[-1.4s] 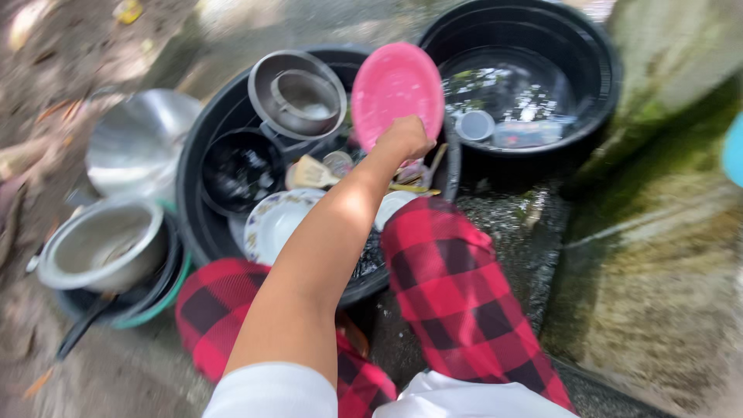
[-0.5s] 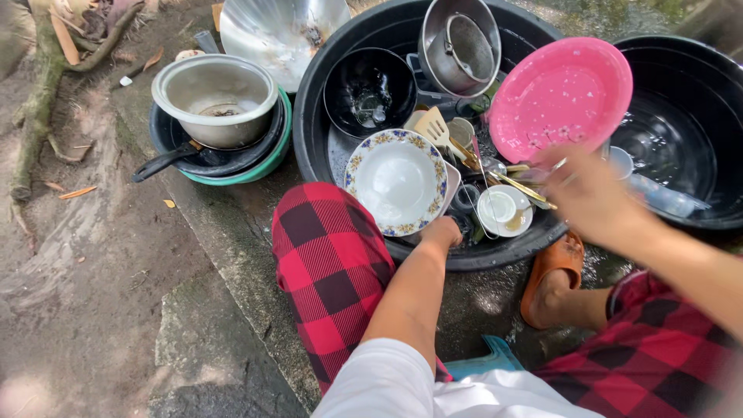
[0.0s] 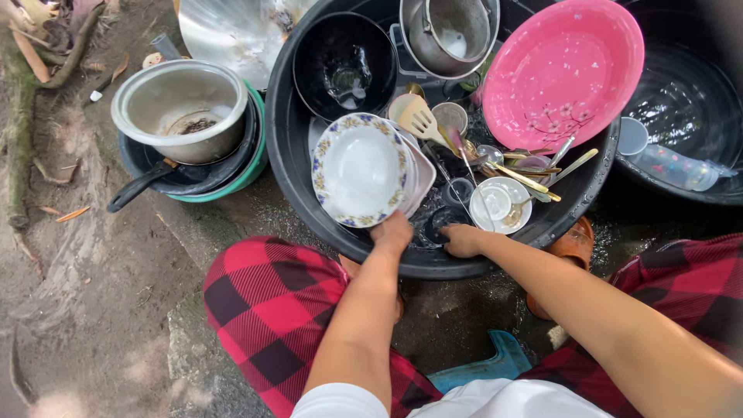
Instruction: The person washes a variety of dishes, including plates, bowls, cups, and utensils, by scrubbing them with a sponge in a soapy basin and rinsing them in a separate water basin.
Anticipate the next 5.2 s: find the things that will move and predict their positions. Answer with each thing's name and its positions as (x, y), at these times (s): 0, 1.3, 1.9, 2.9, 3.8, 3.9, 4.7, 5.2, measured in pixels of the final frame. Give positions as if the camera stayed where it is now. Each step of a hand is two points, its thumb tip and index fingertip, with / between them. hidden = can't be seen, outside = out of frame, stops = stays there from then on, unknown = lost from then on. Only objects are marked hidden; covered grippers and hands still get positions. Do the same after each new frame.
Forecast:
clear textured drinking glass: (446, 226) (461, 214) (432, 207) (425, 221) hidden hidden (454, 201) (436, 193)
left hand: (404, 226)/(398, 219) (437, 195)/(450, 198) (423, 184)/(437, 193) (418, 197)/(432, 206) (418, 224)/(412, 230) (420, 228)/(415, 231) (429, 176)/(442, 182) (421, 174)/(437, 180)
right hand: (448, 246)/(441, 229) (432, 235)/(438, 226) (433, 230)/(433, 217) (433, 242)/(422, 228) (426, 230)/(430, 233) (428, 232)/(430, 234) (436, 216)/(437, 209) (440, 219)/(434, 206)

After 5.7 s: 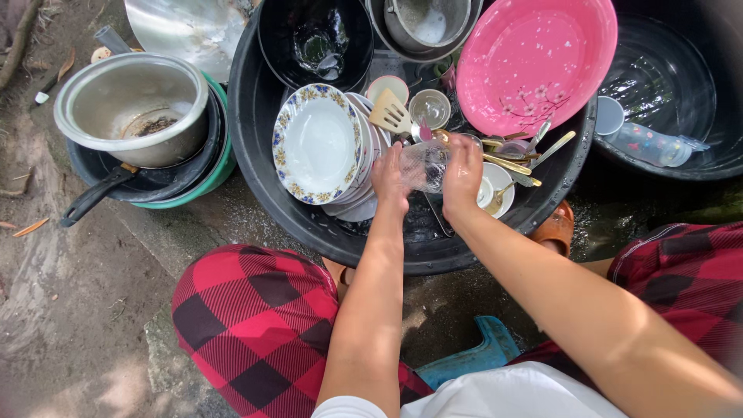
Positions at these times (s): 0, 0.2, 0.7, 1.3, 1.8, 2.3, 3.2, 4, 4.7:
clear textured drinking glass: (427, 166) (433, 167) (430, 153) (424, 161) (423, 144) (425, 192) (711, 14) (677, 105) (697, 85)
left hand: (399, 146)/(401, 148) (417, 138)/(412, 135) (416, 130)/(412, 127) (402, 135)/(413, 131) (400, 122)/(398, 121) (417, 152)/(433, 150) (492, 109)/(496, 103) (591, 107)/(593, 103) (533, 134)/(534, 130)
right hand: (440, 150)/(436, 145) (461, 147)/(441, 149) (437, 137)/(441, 129) (438, 112)/(422, 127) (431, 116)/(436, 116) (418, 210)/(404, 177) (642, 53)/outside (643, 119)/(684, 91) (662, 81)/(703, 38)

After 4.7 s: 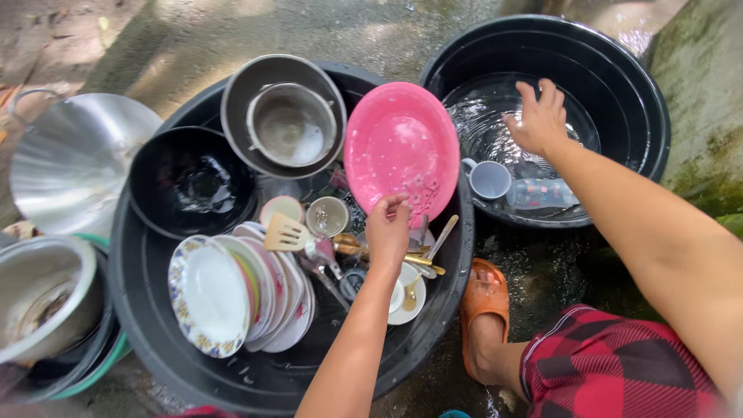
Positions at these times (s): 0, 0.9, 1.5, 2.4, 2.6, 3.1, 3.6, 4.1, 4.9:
clear textured drinking glass: (528, 125) (468, 176) stops
translucent plastic baby bottle: (354, 284) (354, 284) (354, 284) (354, 284) (317, 273) (317, 271) (312, 270) (330, 274) (325, 266)
metal tongs: (329, 269) (306, 254) (295, 265) (277, 323) (291, 339) stops
left hand: (405, 202)/(407, 197) (353, 269)/(345, 269) (344, 277)/(324, 276) (299, 303)/(318, 285) (314, 298)/(330, 287) (313, 265)/(340, 263) (300, 262)/(322, 246) (311, 260)/(331, 256) (300, 250)/(322, 240)
right hand: (506, 125)/(521, 87) (328, 285)/(318, 264) (334, 263)/(324, 246) (292, 296)/(286, 284) (328, 280)/(331, 253) (318, 297)/(300, 275) (332, 293)/(323, 287) (340, 295)/(337, 286) (332, 207)/(323, 224)

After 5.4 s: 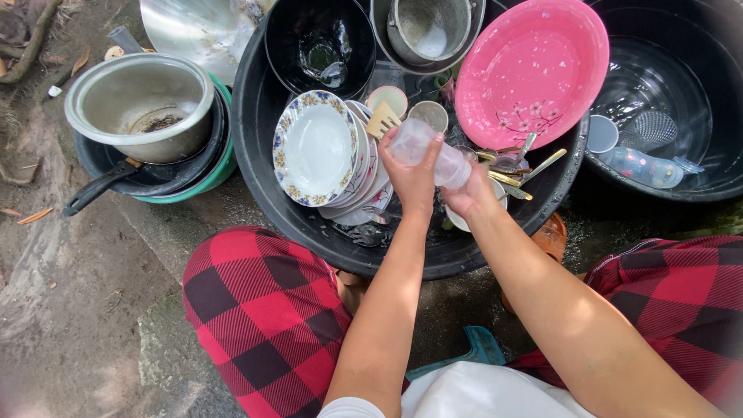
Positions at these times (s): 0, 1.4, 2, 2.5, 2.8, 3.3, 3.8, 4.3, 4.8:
translucent plastic baby bottle: (428, 154) (418, 153) (458, 181) (719, 47) (682, 97) (644, 104) (632, 95) stops
green mug: hidden hidden hidden hidden hidden hidden hidden (462, 217) (446, 210)
small white saucer: (482, 206) (482, 206) (482, 206) (482, 206) (482, 206) (482, 206) (500, 207) (418, 229) (421, 217)
white plastic bottle ring: (473, 201) (473, 201) (473, 201) (473, 201) (473, 201) (473, 201) (475, 213) (404, 225) (408, 217)
gold spoon: (494, 213) (494, 213) (494, 213) (494, 213) (494, 213) (494, 213) (502, 216) (423, 238) (427, 232)
left hand: (437, 141)/(396, 132) (413, 176)/(422, 175) (434, 185)/(411, 173) (570, 122)/(567, 119) (619, 107)/(617, 106) (531, 97)/(529, 97) (465, 215)/(458, 198) (390, 221)/(398, 207) (397, 203)/(395, 200)
right hand: (467, 154)/(448, 148) (432, 106)/(425, 116) (457, 152)/(431, 165) outside (686, 85)/(706, 82) (640, 89)/(678, 66) outside (462, 165)/(457, 168) (453, 219)/(437, 208)

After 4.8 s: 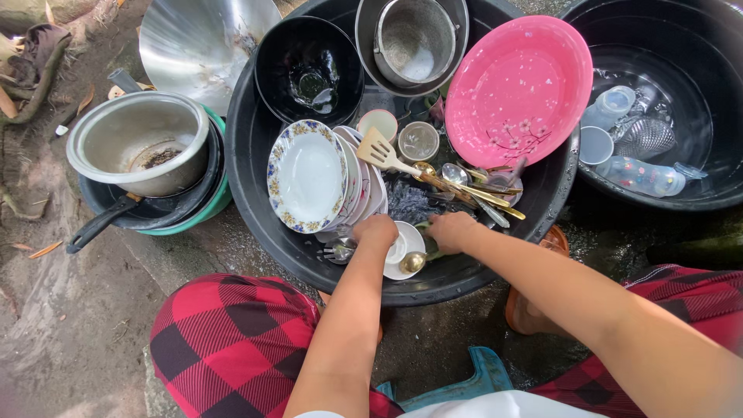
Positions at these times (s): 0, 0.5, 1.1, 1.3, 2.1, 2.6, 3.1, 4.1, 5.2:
green mug: (434, 236) (426, 229) (427, 208) (426, 204) (413, 201) (427, 205) (419, 185) (424, 180) (594, 77)
small white saucer: (403, 251) (406, 255) (427, 257) stops
white plastic bottle ring: (396, 246) hidden hidden hidden hidden hidden hidden (460, 234) (460, 234)
left hand: (385, 232)/(384, 228) (394, 245)/(385, 234) (417, 204)/(424, 215) (403, 182)/(424, 184) (395, 175)/(417, 179) (406, 181)/(424, 186) (405, 166)/(387, 168) (408, 162)/(393, 151) (477, 146)/(483, 146)
right hand: (443, 244)/(427, 232) (446, 235)/(447, 227) (437, 249)/(443, 240) (426, 241)/(426, 231) (421, 229)/(423, 218) (430, 229)/(423, 218) (465, 176)/(453, 174) (445, 149)/(428, 154) (573, 103)/(586, 74)

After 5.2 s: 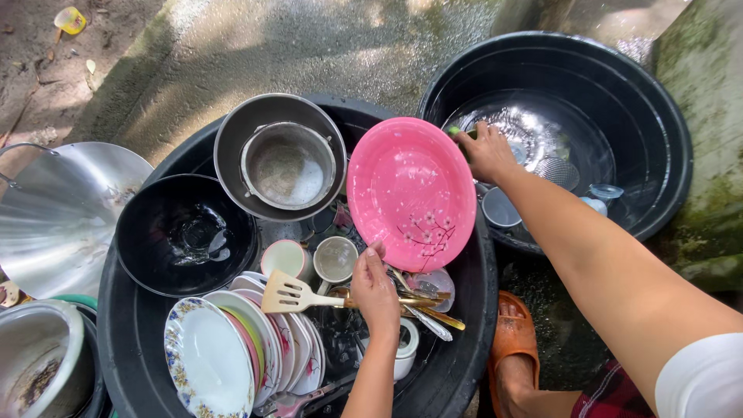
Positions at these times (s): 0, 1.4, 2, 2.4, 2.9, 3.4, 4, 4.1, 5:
green mug: (462, 136) (447, 169) stops
clear drinking glass: hidden hidden hidden (365, 332) (330, 321) (356, 324) (347, 337) (351, 334) (356, 325)
left hand: (370, 251)/(380, 243) (337, 333)/(348, 328) (339, 320)/(341, 313) (336, 326)/(335, 321) (310, 326)/(323, 314) (313, 318)/(332, 308) (315, 318)/(343, 308) stops
right hand: (455, 163)/(455, 134) (356, 318)/(351, 305) (350, 345)/(356, 337) (345, 323)/(338, 314) (322, 363)/(327, 360) (333, 376)/(331, 359) (352, 369)/(330, 356) (356, 365)/(335, 359) (343, 358)/(334, 346)

